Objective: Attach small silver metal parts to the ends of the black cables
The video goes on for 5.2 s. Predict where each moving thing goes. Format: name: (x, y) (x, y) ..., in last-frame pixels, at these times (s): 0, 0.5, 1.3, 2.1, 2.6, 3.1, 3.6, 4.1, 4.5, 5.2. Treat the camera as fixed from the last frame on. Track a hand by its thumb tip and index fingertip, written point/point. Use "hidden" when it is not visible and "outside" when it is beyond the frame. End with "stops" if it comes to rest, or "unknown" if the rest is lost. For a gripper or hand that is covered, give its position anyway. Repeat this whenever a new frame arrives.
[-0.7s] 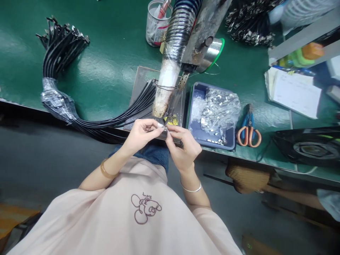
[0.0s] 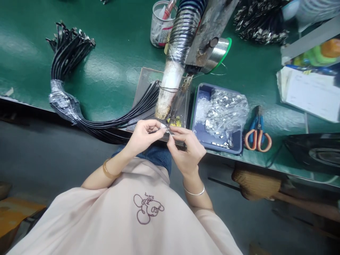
black cable: (129, 126) (125, 141) hidden hidden hidden hidden hidden hidden hidden hidden
black cable: hidden hidden (122, 127) (125, 140) (125, 140) (123, 141) (124, 141) (122, 139) (123, 135) (125, 130)
small silver metal part: (168, 130) (168, 151) hidden hidden hidden hidden hidden hidden hidden hidden
small silver metal part: hidden hidden (215, 134) (170, 134) (169, 137) (168, 139) (167, 138) (168, 137) (168, 134) (168, 127)
thin silver solder wire: (186, 119) (190, 131) (209, 92) (182, 115) (181, 116) (178, 119) (178, 118) (180, 123) (182, 120) (183, 116)
left hand: (172, 131)/(165, 133) (162, 152)/(161, 157) (155, 127)/(155, 129) (172, 139)/(165, 139) (170, 141)/(168, 143) (166, 141)/(162, 149) (168, 141)/(162, 147) (169, 139)/(163, 141) (167, 136)/(164, 138) (169, 130)/(166, 130)
right hand: (171, 135)/(169, 139) (189, 146)/(189, 149) (214, 133)/(218, 137) (174, 136)/(171, 138) (171, 138)/(169, 140) (169, 140)/(167, 143) (168, 139)/(166, 142) (173, 143)/(170, 144) (171, 139)/(170, 141) (171, 133)/(168, 136)

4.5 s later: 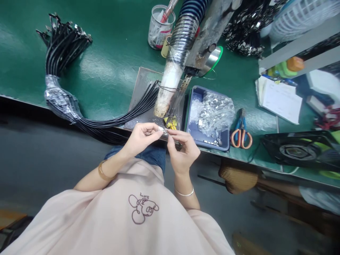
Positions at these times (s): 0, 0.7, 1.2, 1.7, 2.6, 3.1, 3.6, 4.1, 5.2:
left hand: (166, 134)/(163, 136) (168, 128)/(164, 129) (166, 129)/(163, 131) (165, 129)/(164, 132) (164, 130)/(164, 132) (167, 128)/(164, 130) (166, 132)/(165, 135) (164, 134)/(158, 142) (166, 129)/(163, 130)
right hand: (169, 137)/(169, 138) (168, 131)/(167, 134) (168, 132)/(167, 136) (168, 131)/(167, 134) (167, 132)/(167, 136) (168, 130)/(166, 133) (170, 131)/(168, 133) (167, 133)/(166, 136) (167, 130)/(167, 133)

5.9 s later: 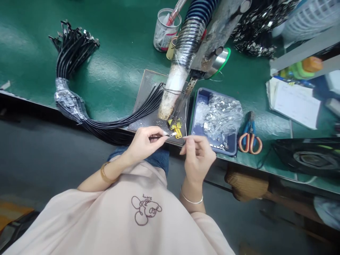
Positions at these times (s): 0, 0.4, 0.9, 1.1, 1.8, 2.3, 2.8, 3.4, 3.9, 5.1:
small silver metal part: (174, 134) (172, 140) (169, 163) (170, 152) (170, 137) (169, 136) (169, 140) (168, 134) hidden hidden
small silver metal part: hidden hidden hidden (202, 126) (176, 138) (173, 137) (173, 140) (170, 136) (170, 131) (171, 133)
thin silver solder wire: (186, 124) (190, 129) (202, 98) (203, 98) (187, 122) (185, 121) (187, 123) (187, 129) (186, 121) (183, 122)
left hand: (167, 137)/(164, 142) (168, 145)/(166, 148) (168, 166)/(163, 166) (172, 157)/(165, 157) (170, 141)/(163, 141) (168, 140)/(163, 142) (168, 142)/(163, 146) (170, 138)/(165, 140) (169, 130)/(165, 136) (169, 135)/(165, 140)
right hand: (183, 137)/(180, 140) (194, 142)/(189, 146) (194, 126)/(195, 129) (201, 127)/(202, 130) (176, 139)/(175, 141) (175, 139)/(173, 143) (178, 138)/(176, 137) (193, 140)/(196, 134) (172, 136)/(170, 140) (172, 137)/(171, 141)

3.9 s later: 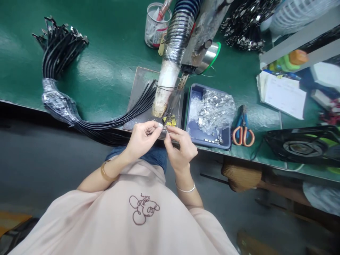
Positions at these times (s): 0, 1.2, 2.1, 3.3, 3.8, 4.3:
black cable: (122, 132) (122, 133) (106, 128) hidden hidden hidden
small silver metal part: (165, 129) (166, 130) (145, 118) hidden hidden hidden
thin silver solder wire: (180, 118) (177, 119) (202, 90) (222, 78) (208, 89) (202, 85)
left hand: (164, 128)/(160, 134) (164, 133)/(161, 138) (145, 121)/(144, 123) (139, 109)/(141, 112) (133, 104)/(133, 105) (150, 140)/(150, 137)
right hand: (167, 133)/(165, 137) (167, 134)/(166, 138) (215, 127)/(219, 135) (236, 97)/(238, 100) (233, 127)/(236, 133) (214, 133)/(216, 137)

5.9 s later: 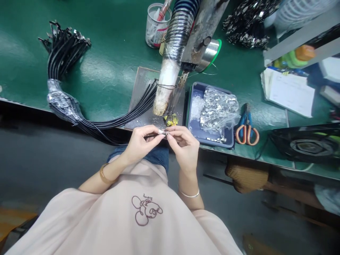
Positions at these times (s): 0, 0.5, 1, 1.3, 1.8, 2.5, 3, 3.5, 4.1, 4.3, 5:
small silver metal part: (166, 133) (167, 135) (167, 136) (165, 132) (165, 129) (166, 124) stops
thin silver solder wire: (173, 117) (174, 118) (175, 122) (175, 120) (175, 118) (176, 113) (177, 114) (177, 115) (183, 120) (181, 116) (182, 114)
left hand: (166, 136)/(163, 139) (169, 136)/(161, 142) (167, 138)/(161, 140) (167, 135)/(161, 135) (168, 133)/(161, 132) (168, 126)/(163, 127) (165, 128)/(162, 130) (165, 130)/(162, 132) (167, 128)/(161, 130) (167, 127)/(161, 129) (164, 127)/(161, 128)
right hand: (167, 135)/(165, 137) (172, 137)/(169, 138) (174, 138)/(172, 140) (175, 135)/(175, 136) (172, 134)/(171, 135) (169, 128)/(167, 130) (168, 130)/(167, 132) (168, 132)/(167, 135) (189, 134)/(192, 130) (171, 132)/(170, 134) (170, 131)/(170, 135)

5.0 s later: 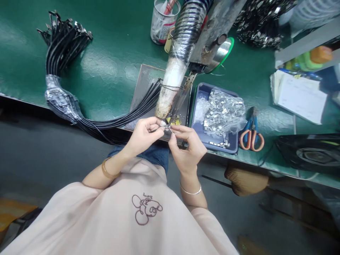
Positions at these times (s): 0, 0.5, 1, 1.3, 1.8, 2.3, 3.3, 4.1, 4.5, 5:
small silver metal part: (168, 127) (168, 128) (168, 127) (168, 127) (168, 128) (168, 128) (176, 149) (163, 137) hidden hidden
small silver metal part: hidden hidden hidden hidden hidden hidden hidden (209, 127) (173, 134) (171, 133)
thin silver solder wire: (185, 118) (186, 118) (186, 117) (186, 117) (186, 117) (186, 118) (189, 126) (204, 100) (184, 116) (184, 116)
left hand: (167, 130)/(163, 130) (167, 130)/(163, 131) (167, 130)/(164, 129) (167, 131)/(164, 129) (167, 131)/(164, 130) (167, 131)/(164, 130) (170, 151)/(172, 149) (164, 136)/(157, 143) (163, 135)/(163, 141) (163, 135)/(165, 141)
right hand: (172, 134)/(172, 139) (172, 134)/(172, 140) (171, 133)/(171, 138) (172, 134)/(171, 140) (172, 133)/(170, 137) (171, 135)/(170, 140) (184, 143)/(184, 147) (208, 128)/(209, 132) (176, 134)/(176, 132) (174, 135)/(173, 133)

